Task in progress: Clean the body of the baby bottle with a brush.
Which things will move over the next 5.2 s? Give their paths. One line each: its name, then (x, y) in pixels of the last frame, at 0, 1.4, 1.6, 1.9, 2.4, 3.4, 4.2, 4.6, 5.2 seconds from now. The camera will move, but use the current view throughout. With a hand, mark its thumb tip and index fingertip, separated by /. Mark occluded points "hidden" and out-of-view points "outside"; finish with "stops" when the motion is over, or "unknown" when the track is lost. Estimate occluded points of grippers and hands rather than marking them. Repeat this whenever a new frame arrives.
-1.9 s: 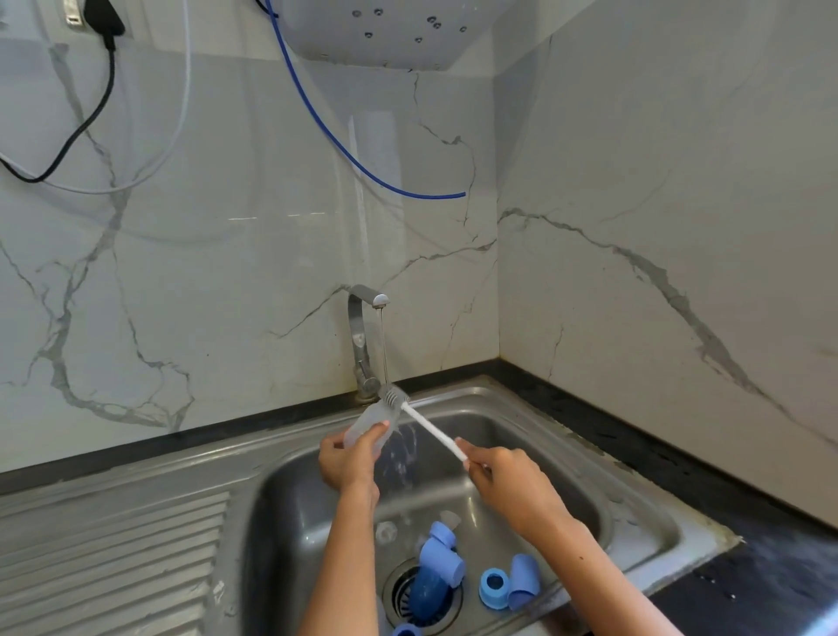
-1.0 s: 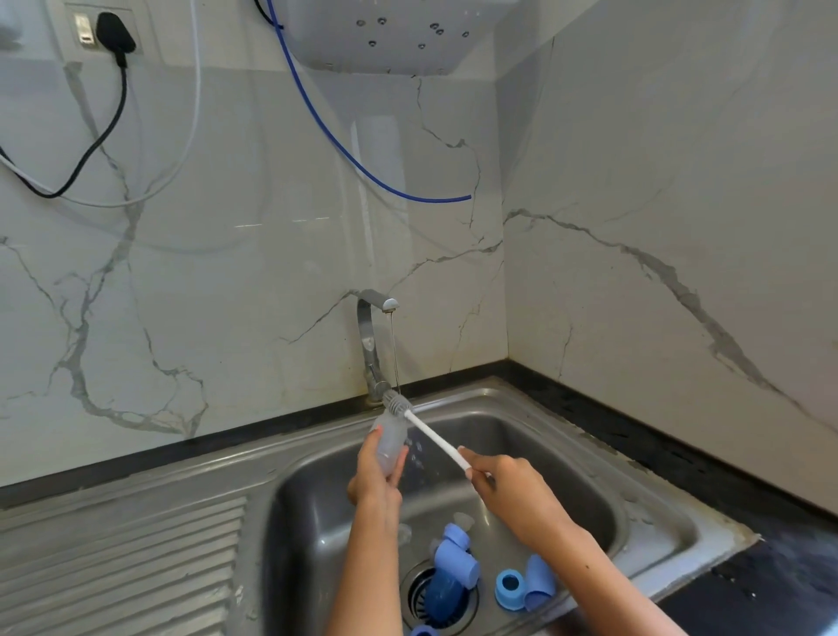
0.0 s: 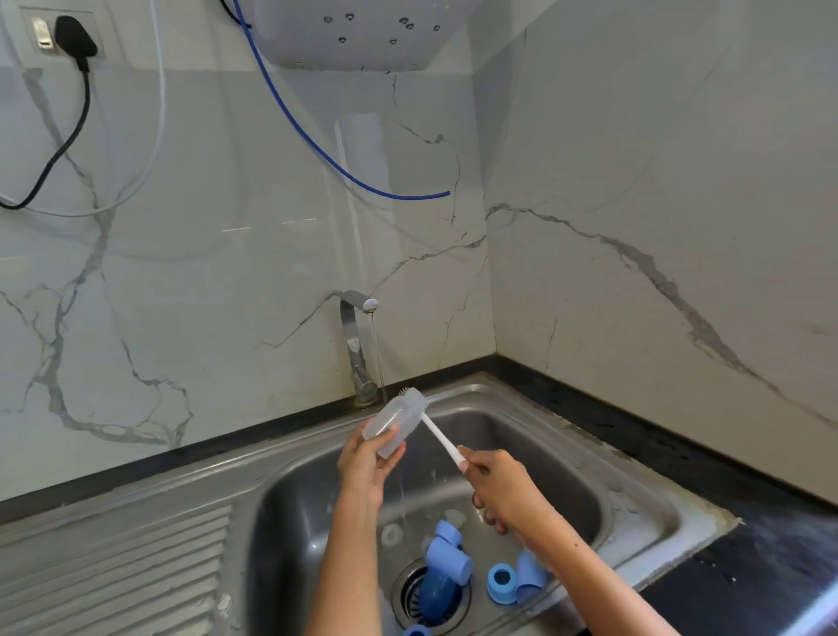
white and grey bottle brush: (449, 447) (439, 455) (431, 471) (424, 433) (427, 444) (444, 459) (436, 443) (445, 446) (438, 450)
clear plastic baby bottle: (395, 421) (399, 444) (376, 436) (391, 421) (383, 423) (371, 426) (390, 425) stops
left hand: (396, 428)/(381, 421) (390, 429)/(393, 445) (363, 423)/(383, 433) (380, 408)/(395, 420) (374, 412)/(383, 415) (370, 407)/(374, 413) (389, 403)/(396, 409) (391, 413)/(395, 419) (382, 415)/(395, 418)
right hand: (466, 457)/(459, 437) (463, 472)/(449, 449) (455, 483)/(437, 463) (446, 455)/(435, 426) (450, 463)/(438, 440) (466, 474)/(451, 455) (452, 458)/(443, 437) (463, 461)/(454, 441) (460, 465)/(448, 444)

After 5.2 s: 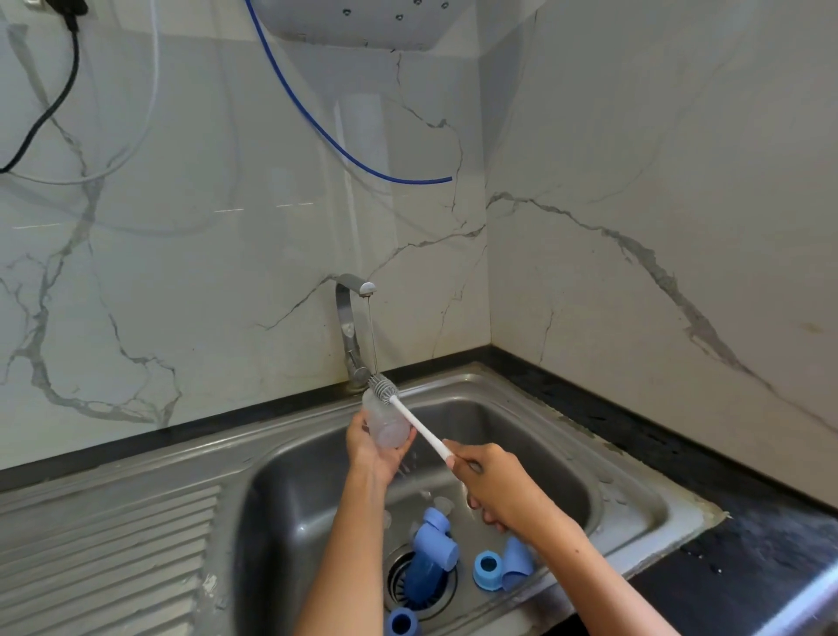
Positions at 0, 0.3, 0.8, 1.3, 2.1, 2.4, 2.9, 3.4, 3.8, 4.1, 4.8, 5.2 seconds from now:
white and grey bottle brush: (431, 437) (430, 448) (433, 450) (445, 458) (447, 436) (437, 449) (438, 444) (445, 436) (431, 455) (359, 475) (344, 500) (286, 486)
clear plastic baby bottle: (385, 417) (375, 422) (361, 411) (362, 410) (384, 419) (364, 422) (373, 421) (381, 420) (371, 435) (310, 467) (283, 493) (174, 492)
left hand: (374, 401)/(387, 405) (362, 397)/(377, 401) (344, 398)/(375, 397) (341, 403)/(383, 409) (382, 399)/(382, 417) (357, 403)/(369, 419) (366, 403)/(377, 423) (367, 403)/(385, 423) (369, 406)/(374, 435) (312, 447)/(296, 464) (313, 495)/(263, 449) (202, 484)/(149, 450)
right hand: (453, 452)/(440, 431) (455, 459)/(439, 442) (448, 458)/(436, 441) (445, 455)/(442, 472) (464, 448)/(455, 427) (456, 460)/(444, 439) (455, 457)/(445, 437) (462, 451)/(458, 432) (451, 467)/(442, 446) (386, 493)/(361, 494) (365, 520)/(346, 503) (304, 512)/(278, 513)

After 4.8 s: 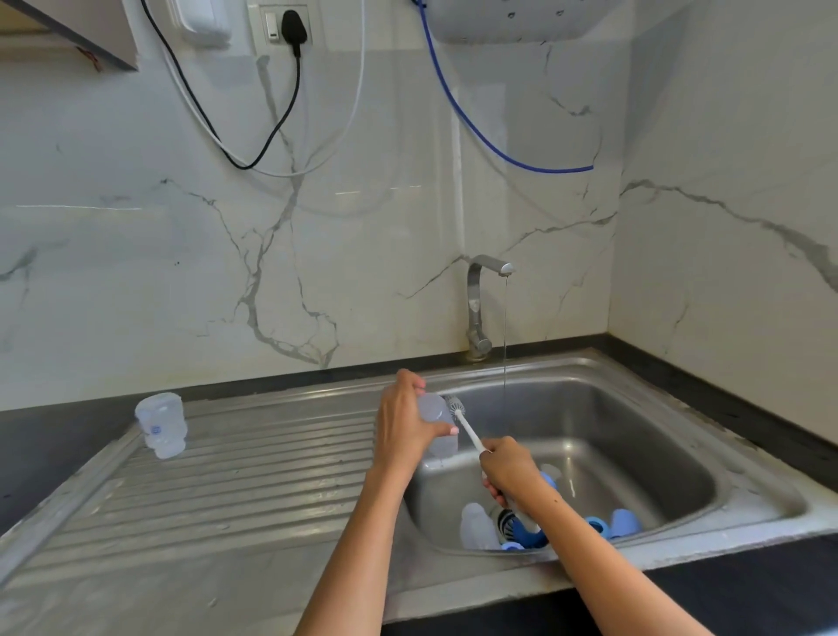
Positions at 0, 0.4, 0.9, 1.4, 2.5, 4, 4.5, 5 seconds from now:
white and grey bottle brush: (477, 442) (437, 420) (403, 440) (392, 440) (389, 439) (578, 441) (575, 442) (567, 412)
clear plastic baby bottle: (436, 425) (368, 407) (173, 437) (129, 455) (112, 459) (148, 466) stops
clear plastic baby bottle: (478, 527) (478, 527) (478, 527) (478, 527) hidden (479, 534) (495, 435) (486, 396)
left hand: (460, 430)/(424, 389) (388, 405)/(354, 375) (197, 432)/(149, 399) (156, 449)/(102, 406) (147, 446)/(99, 410) (462, 533)/(498, 519) (492, 454)/(472, 446) (493, 377)/(492, 395)
right hand: (496, 460)/(476, 446) (451, 442)/(430, 440) (413, 455)/(402, 449) (401, 453)/(388, 458) (402, 451)/(389, 444) (607, 464)/(589, 469) (603, 463)/(583, 459) (587, 429)/(575, 408)

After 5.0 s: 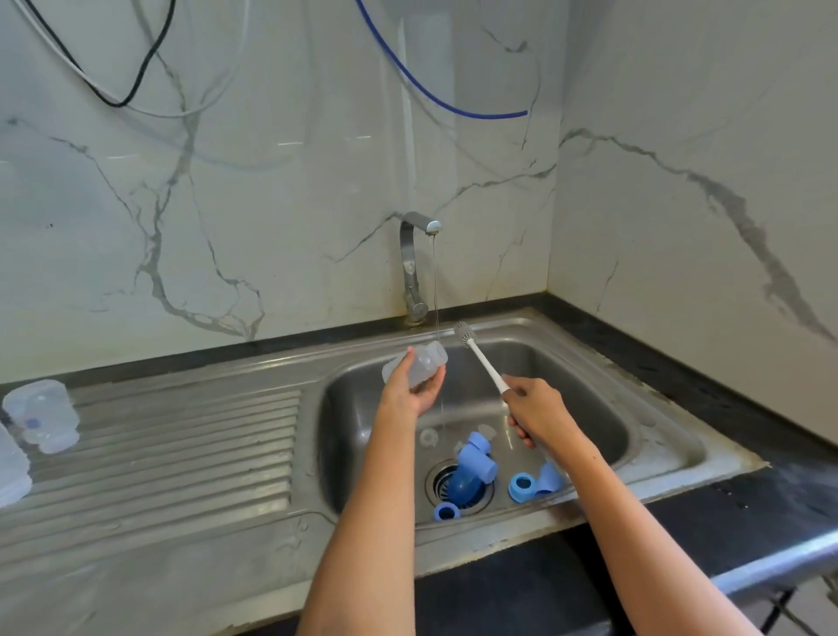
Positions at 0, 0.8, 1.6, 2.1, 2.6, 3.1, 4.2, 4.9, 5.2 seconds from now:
white and grey bottle brush: (495, 376) (493, 374) (482, 376) (488, 369) (490, 361) (476, 379) (480, 368) (474, 376) (475, 362)
clear plastic baby bottle: (416, 363) (424, 349) (421, 350) (430, 346) (445, 344) (405, 339) (430, 345) (412, 342) (439, 345)
left hand: (421, 344)/(423, 362) (435, 368)/(413, 349) (431, 371)/(401, 354) (442, 366)/(417, 349) (457, 363)/(432, 344) (409, 336)/(410, 348) (433, 343)/(436, 354) (412, 338)/(415, 351) (434, 343)/(442, 351)
right hand: (512, 393)/(503, 372) (512, 389)/(500, 375) (504, 388)/(487, 370) (509, 383)/(496, 362) (503, 377)/(497, 357) (498, 394)/(483, 371) (494, 381)/(485, 359) (487, 388)/(478, 370) (487, 375)/(480, 354)

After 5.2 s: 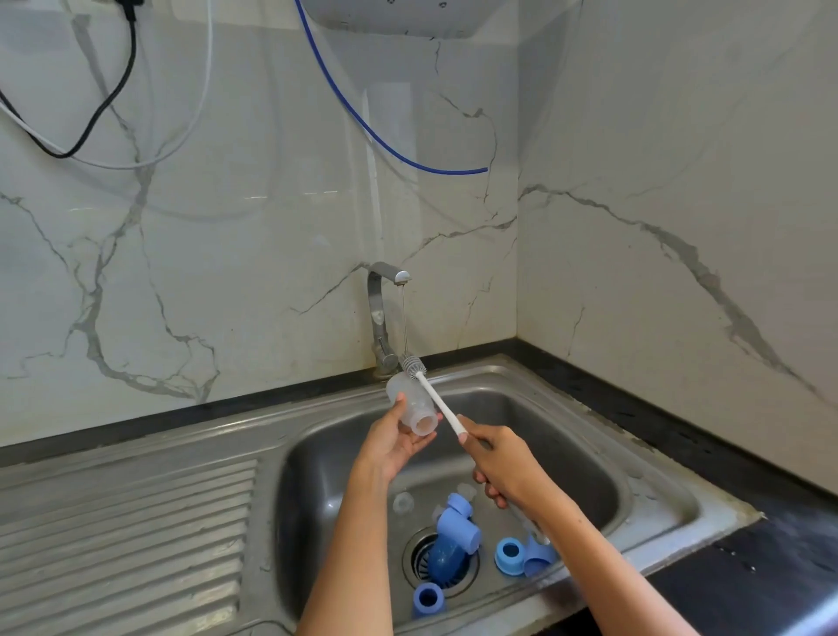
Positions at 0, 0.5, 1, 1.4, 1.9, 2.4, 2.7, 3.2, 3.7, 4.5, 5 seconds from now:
white and grey bottle brush: (452, 418) (449, 448) (457, 445) (454, 443) (458, 438) (456, 430) (451, 429) (459, 422) (455, 428) (445, 432) (457, 420)
clear plastic baby bottle: (412, 403) (379, 419) (380, 414) (372, 411) (368, 401) (392, 403) (400, 411) (411, 408) (399, 406) (397, 414) (406, 402)
left hand: (407, 398)/(415, 406) (375, 399)/(385, 417) (378, 398)/(378, 419) (367, 399)/(368, 415) (362, 392)/(370, 404) (384, 397)/(390, 409) (399, 394)/(404, 414) (415, 400)/(405, 410) (399, 397)/(389, 411) (404, 395)/(403, 410) (408, 401)/(404, 408)
right hand: (465, 432)/(456, 409) (469, 459)/(454, 438) (477, 453)/(459, 434) (473, 451)/(456, 431) (476, 446)/(461, 430) (471, 439)/(458, 417) (468, 440)/(455, 417) (471, 436)/(461, 411) (468, 439)/(456, 415) (462, 443)/(449, 420) (471, 434)/(460, 410)

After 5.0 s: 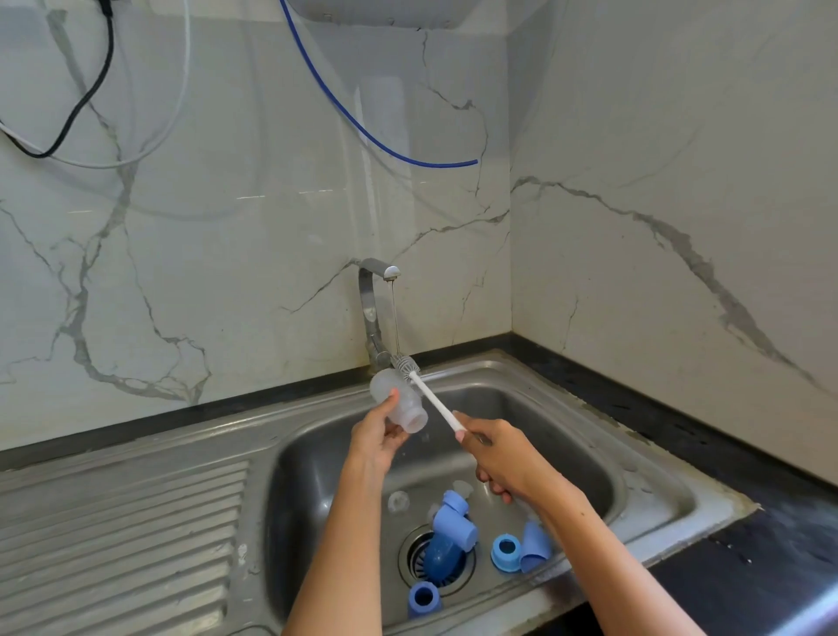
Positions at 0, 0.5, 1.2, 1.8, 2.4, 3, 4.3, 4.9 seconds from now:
white and grey bottle brush: (449, 417) (445, 426) (440, 440) (449, 441) (464, 450) (480, 443) (463, 437) (461, 434)
clear plastic baby bottle: (399, 400) (389, 406) (371, 414) (373, 405) (362, 407) (364, 414) (397, 388) (404, 380)
left hand: (401, 398)/(397, 406) (390, 402)/(386, 410) (368, 395)/(374, 402) (360, 402)/(380, 406) (348, 396)/(376, 401) (370, 393)/(375, 405) (392, 373)/(402, 383) (389, 374)/(389, 365)
right hand: (463, 431)/(453, 407) (463, 437)/(450, 415) (459, 448)/(443, 427) (464, 443)/(450, 434) (466, 447)/(460, 462) (501, 446)/(483, 437) (474, 430)/(458, 425) (475, 431)/(460, 427)

